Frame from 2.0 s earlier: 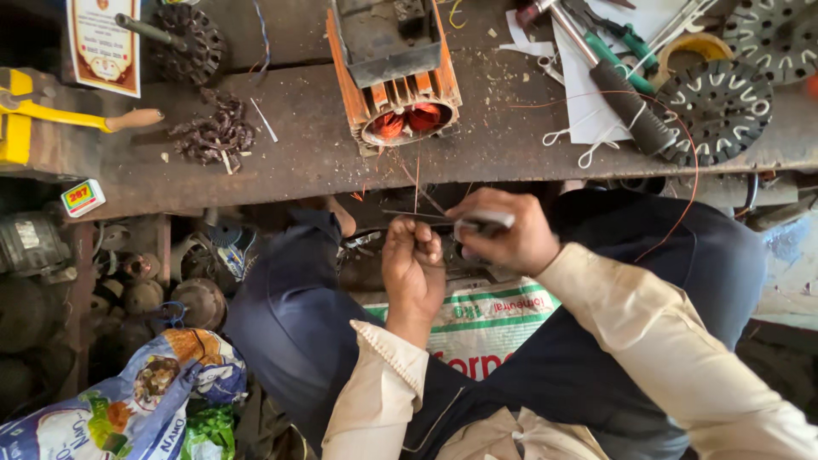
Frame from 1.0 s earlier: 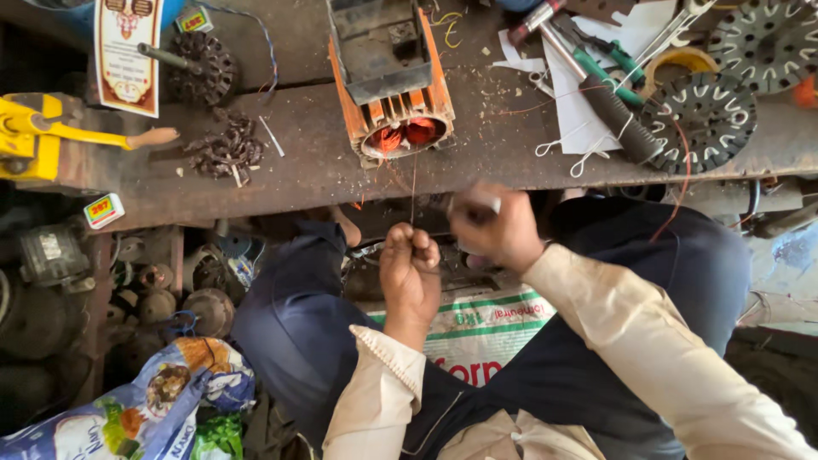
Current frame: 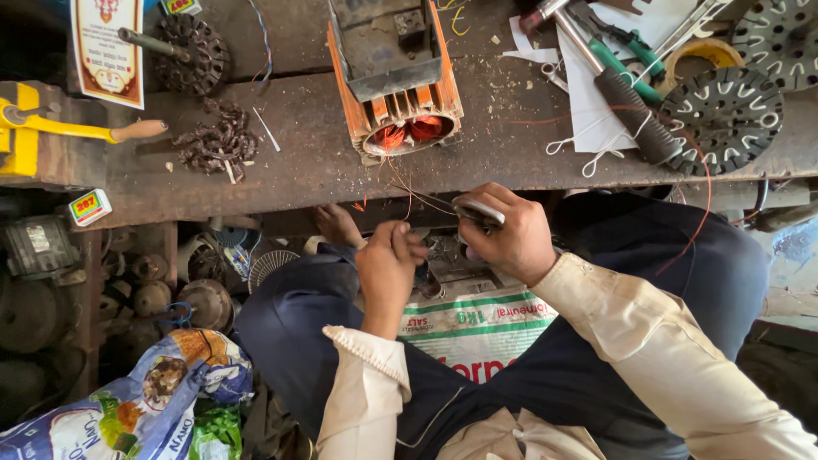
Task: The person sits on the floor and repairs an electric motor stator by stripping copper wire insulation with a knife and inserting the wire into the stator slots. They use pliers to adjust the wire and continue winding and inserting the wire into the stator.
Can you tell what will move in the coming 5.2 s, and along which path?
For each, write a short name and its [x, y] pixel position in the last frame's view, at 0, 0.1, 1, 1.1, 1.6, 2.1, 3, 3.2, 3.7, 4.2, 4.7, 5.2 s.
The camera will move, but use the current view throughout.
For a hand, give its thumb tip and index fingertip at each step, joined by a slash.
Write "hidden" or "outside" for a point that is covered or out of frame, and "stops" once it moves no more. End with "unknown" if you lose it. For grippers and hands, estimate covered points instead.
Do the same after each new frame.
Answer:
large metal scissors: [458, 211] [459, 214] [446, 231] [463, 202] [462, 208] [467, 212] [434, 206] [439, 201] [461, 213] [422, 234] [437, 247] [447, 229]
thin copper lead wire: [410, 194] [412, 195] [425, 187] [428, 189] [428, 188] [423, 198] [396, 176] [382, 174] [394, 182] [401, 193] [409, 200] [405, 203]
left hand: [402, 225]/[409, 224] [400, 221]/[405, 214] [427, 242]/[439, 241] [427, 242]/[439, 241] [428, 241]/[437, 240] [428, 245]/[432, 239] [387, 224]/[380, 203] [379, 220]/[365, 185] [381, 217]/[374, 215] [395, 236]/[403, 234] [402, 245]/[410, 244] [405, 247]/[409, 244]
right hand: [463, 219]/[459, 203] [464, 224]/[459, 206] [466, 231]/[459, 211] [467, 225]/[461, 205] [465, 226]/[461, 210] [464, 233]/[457, 217] [442, 221]/[440, 203] [444, 213]/[444, 195] [462, 224]/[463, 218] [442, 235]/[438, 217] [458, 249]/[450, 230] [455, 244]/[449, 224]

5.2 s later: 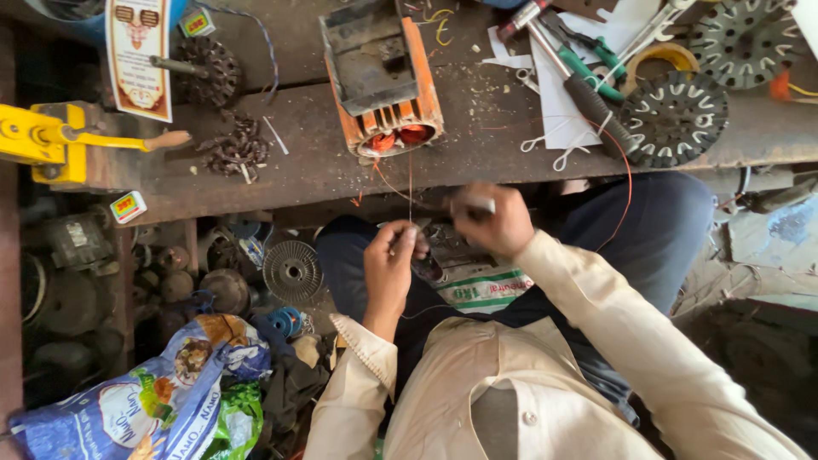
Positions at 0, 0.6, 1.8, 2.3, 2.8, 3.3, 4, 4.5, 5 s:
large metal scissors: [450, 208] [443, 194] [450, 209] [457, 193] [451, 197] [445, 219] [524, 216] [537, 118] [541, 131]
thin copper lead wire: [410, 188] [384, 181] [406, 181] [391, 173] [405, 182] [404, 182] [409, 182] [389, 169] [430, 185]
left hand: [413, 228]/[416, 226] [390, 212]/[376, 197] [409, 229]/[408, 226] [381, 208]/[375, 191] [406, 227]/[415, 228] [411, 229]/[419, 230] [411, 239]/[418, 235] [394, 186]/[401, 176] [421, 180]/[420, 171]
right hand: [458, 223]/[451, 203] [454, 206]/[452, 191] [458, 222]/[451, 207] [466, 207]/[464, 194] [459, 220]/[448, 205] [458, 217]/[453, 200] [532, 228]/[530, 215] [516, 101]/[538, 67] [466, 192]/[463, 173]

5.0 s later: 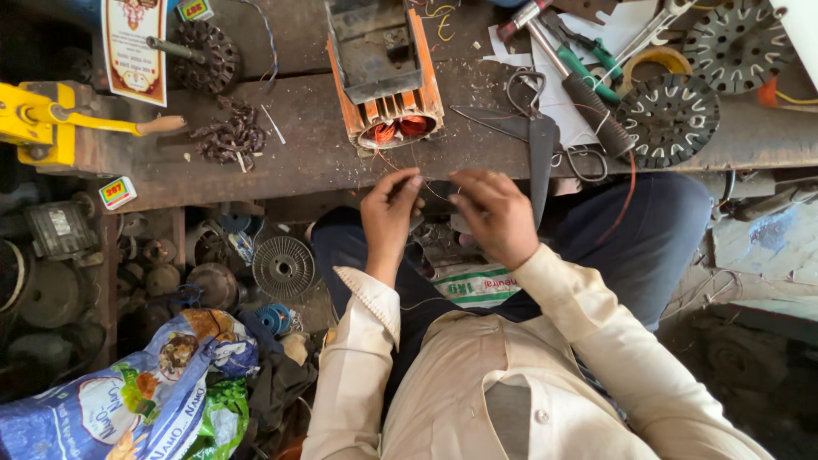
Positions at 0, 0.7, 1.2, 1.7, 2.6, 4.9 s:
thin copper lead wire: [427, 187] [426, 177] [431, 160] [433, 158] [439, 162] hidden
left hand: [417, 181]/[417, 172] [408, 174]/[406, 159] [420, 164]/[423, 157] [417, 153]/[418, 153] [421, 162]/[423, 158] [448, 77]/[448, 80]
right hand: [463, 195]/[461, 176] [450, 190]/[452, 181] [447, 169]/[448, 160] [462, 155]/[457, 158] [452, 150]/[451, 152] [467, 175]/[468, 163]

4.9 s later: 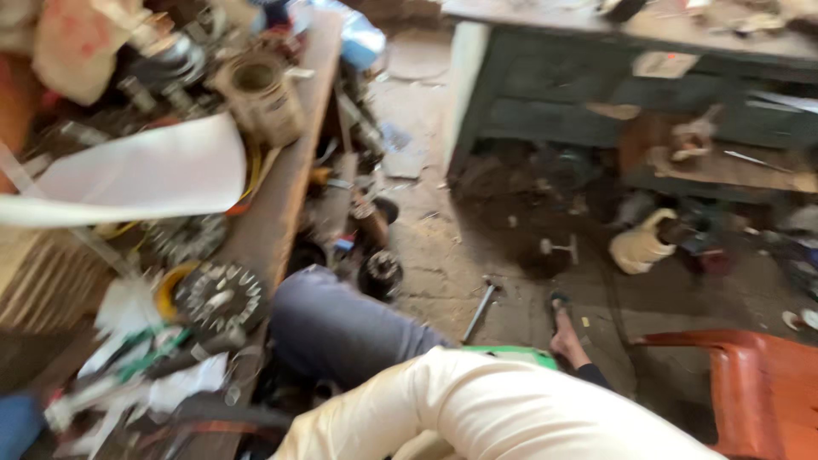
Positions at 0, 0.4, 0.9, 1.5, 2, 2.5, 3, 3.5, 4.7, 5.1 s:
left hand: [143, 435]/[153, 426] outside outside outside outside outside outside outside outside outside
right hand: [237, 447]/[229, 438] outside outside outside outside/[245, 452] outside outside [220, 445]/[227, 435] outside outside

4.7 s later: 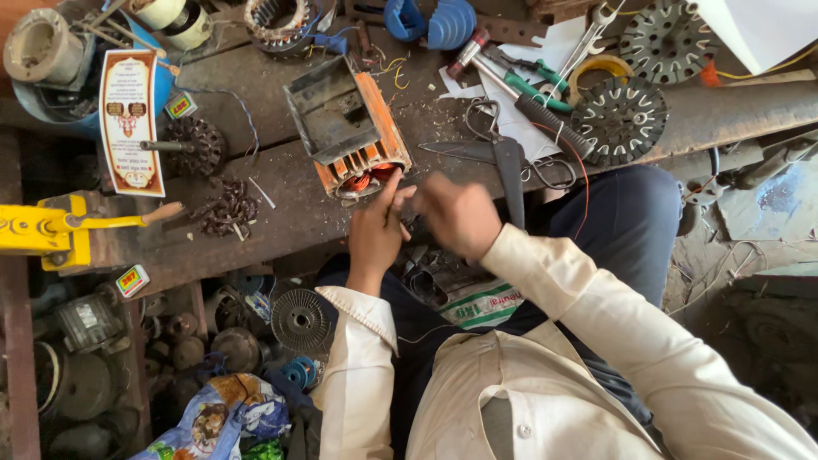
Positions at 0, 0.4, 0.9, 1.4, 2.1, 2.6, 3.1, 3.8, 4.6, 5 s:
thin copper lead wire: [409, 194] [402, 212] [411, 216] [419, 182] [388, 205] [407, 224] stops
long thin insulation sleeve: hidden hidden hidden hidden hidden hidden hidden hidden [564, 157] [548, 173]
left hand: [400, 196]/[401, 171] [399, 197]/[402, 159] [399, 197]/[402, 154] [399, 202]/[400, 155] [395, 217]/[408, 212] [482, 308]/[488, 312] [415, 304]/[424, 302] [399, 300]/[407, 294] [591, 328]/[602, 263] [556, 284]/[578, 273]
right hand: [423, 211]/[427, 204] [420, 224]/[425, 216] [428, 213]/[433, 210] [437, 174]/[445, 171] [472, 228]/[482, 224] outside outside outside [568, 285]/[562, 270] [591, 362]/[577, 349]

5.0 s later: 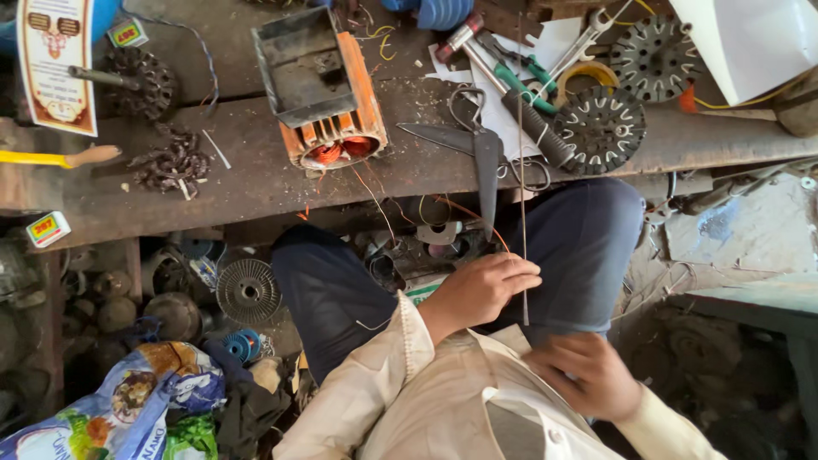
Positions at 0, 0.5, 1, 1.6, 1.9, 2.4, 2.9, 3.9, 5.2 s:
large metal scissors: [484, 146] [484, 146] [495, 179] [459, 314] [434, 306] [458, 295] [461, 264] [481, 173] [461, 115]
thin copper lead wire: [377, 204] [377, 204] [377, 204] [377, 204] [377, 204] [377, 204] [377, 204] [377, 204] [374, 180]
long thin insulation sleeve: [521, 179] [499, 158] [480, 152] [489, 182] [483, 170] [466, 126] [471, 142] [429, 141] [429, 141]
short piece of insulation sleeve: hidden hidden hidden hidden hidden hidden hidden [386, 273] [406, 228]
left hand: [516, 289]/[538, 280] [471, 289]/[473, 273] [412, 247]/[413, 234] [428, 247]/[443, 236] [424, 248]/[442, 247] [399, 221]/[410, 203] [408, 225]/[421, 198] [399, 283]/[392, 269] [393, 203]/[392, 195]
right hand: [540, 369]/[529, 356] [624, 105]/[646, 81] [519, 205]/[513, 167] [515, 342]/[495, 320] [474, 335]/[463, 313] [481, 341]/[466, 292] [479, 329]/[455, 288] [483, 199]/[499, 170] [431, 242]/[425, 230]

